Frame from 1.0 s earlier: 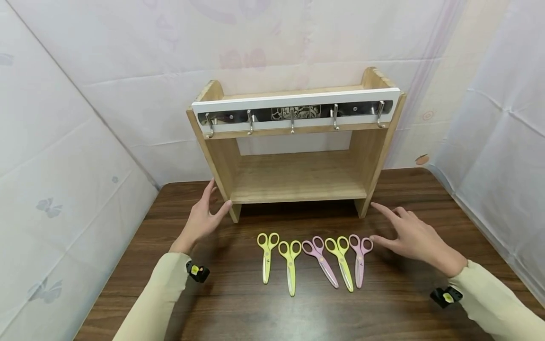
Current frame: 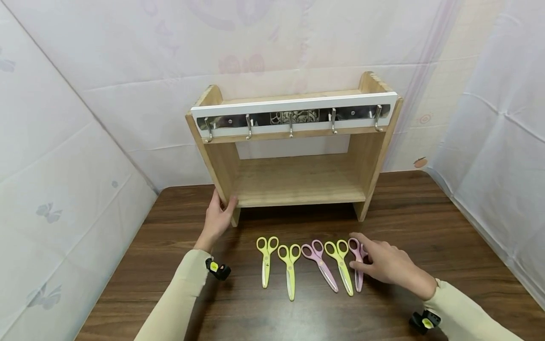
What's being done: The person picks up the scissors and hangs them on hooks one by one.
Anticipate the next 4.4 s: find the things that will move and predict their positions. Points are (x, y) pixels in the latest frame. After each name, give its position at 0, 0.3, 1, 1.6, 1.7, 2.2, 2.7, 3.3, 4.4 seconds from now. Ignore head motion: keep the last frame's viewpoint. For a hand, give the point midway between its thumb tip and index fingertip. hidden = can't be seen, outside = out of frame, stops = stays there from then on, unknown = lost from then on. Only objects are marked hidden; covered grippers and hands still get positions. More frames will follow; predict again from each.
pink scissors: (359, 260) (359, 260) (367, 257) (370, 249) (369, 249) (370, 246) (374, 224) (383, 171) (381, 151)
right hand: (343, 251) (343, 257) (359, 256) (375, 260) (375, 260) (377, 260) (383, 236) (393, 180) (386, 164)

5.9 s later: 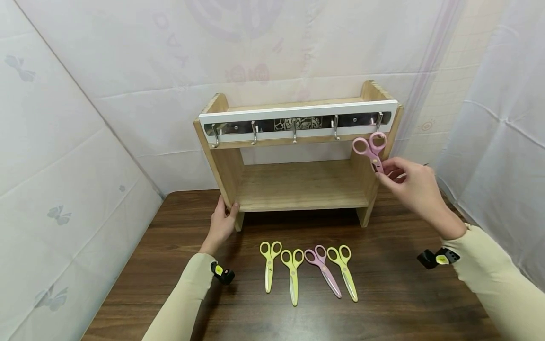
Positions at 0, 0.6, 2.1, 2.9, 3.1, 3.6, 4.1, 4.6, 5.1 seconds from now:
right hand: (372, 173) (370, 176) (365, 215) (338, 261) (334, 268) (336, 270) (350, 267) (352, 268) (356, 269)

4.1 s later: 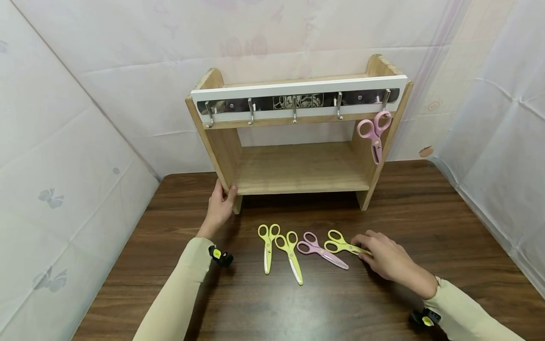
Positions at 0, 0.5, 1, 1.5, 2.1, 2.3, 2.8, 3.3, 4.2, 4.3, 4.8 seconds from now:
yellow scissors: (346, 246) (345, 246) (347, 243) (353, 220) (350, 177) (347, 164) (347, 143) (346, 142) (339, 141) stops
right hand: (348, 252) (351, 253) (354, 254) (362, 228) (359, 184) (356, 173) (352, 157) (350, 156) (341, 162) (340, 163) (335, 160)

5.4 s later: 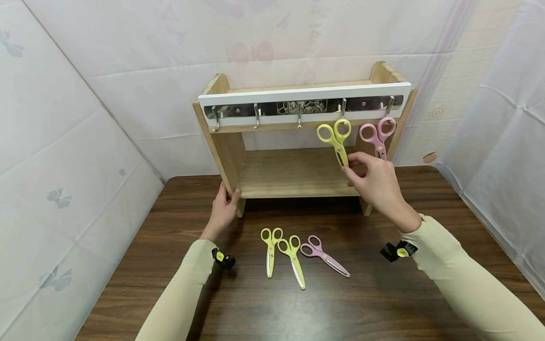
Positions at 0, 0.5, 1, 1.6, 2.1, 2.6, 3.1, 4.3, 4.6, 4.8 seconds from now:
right hand: (337, 165) (337, 167) (342, 186) (329, 230) (318, 249) (316, 256) (319, 256) stops

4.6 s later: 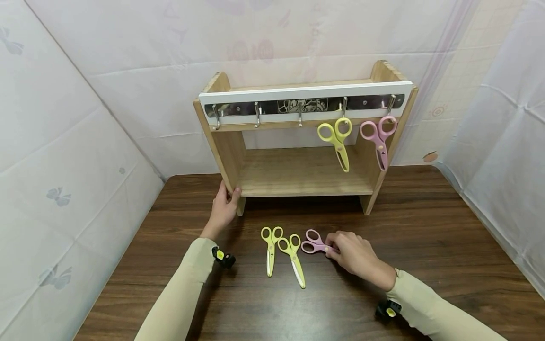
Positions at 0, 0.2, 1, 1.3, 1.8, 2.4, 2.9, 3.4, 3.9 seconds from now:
pink scissors: (323, 247) (323, 247) (323, 224) (320, 201) (311, 169) (305, 148) (305, 149) (304, 148) (301, 147)
right hand: (320, 253) (321, 253) (322, 230) (319, 207) (309, 176) (302, 159) (301, 159) (300, 161) (300, 166)

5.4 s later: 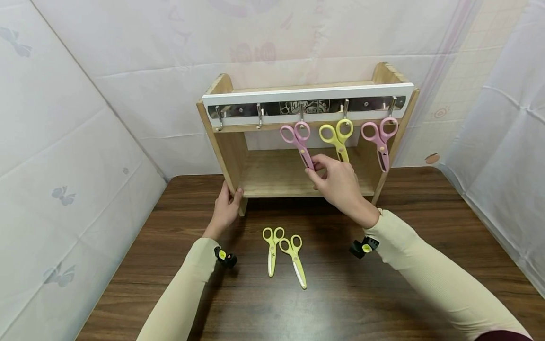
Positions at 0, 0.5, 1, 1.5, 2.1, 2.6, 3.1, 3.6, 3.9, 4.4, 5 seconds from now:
yellow scissors: (295, 257) (295, 257) (295, 257) (295, 257) (296, 256) (297, 254) (297, 257) (298, 252) (300, 246) stops
right hand: (299, 167) (299, 170) (301, 197) (290, 243) (283, 260) (290, 258) (306, 258) (307, 254) (308, 249) (308, 250) (308, 245)

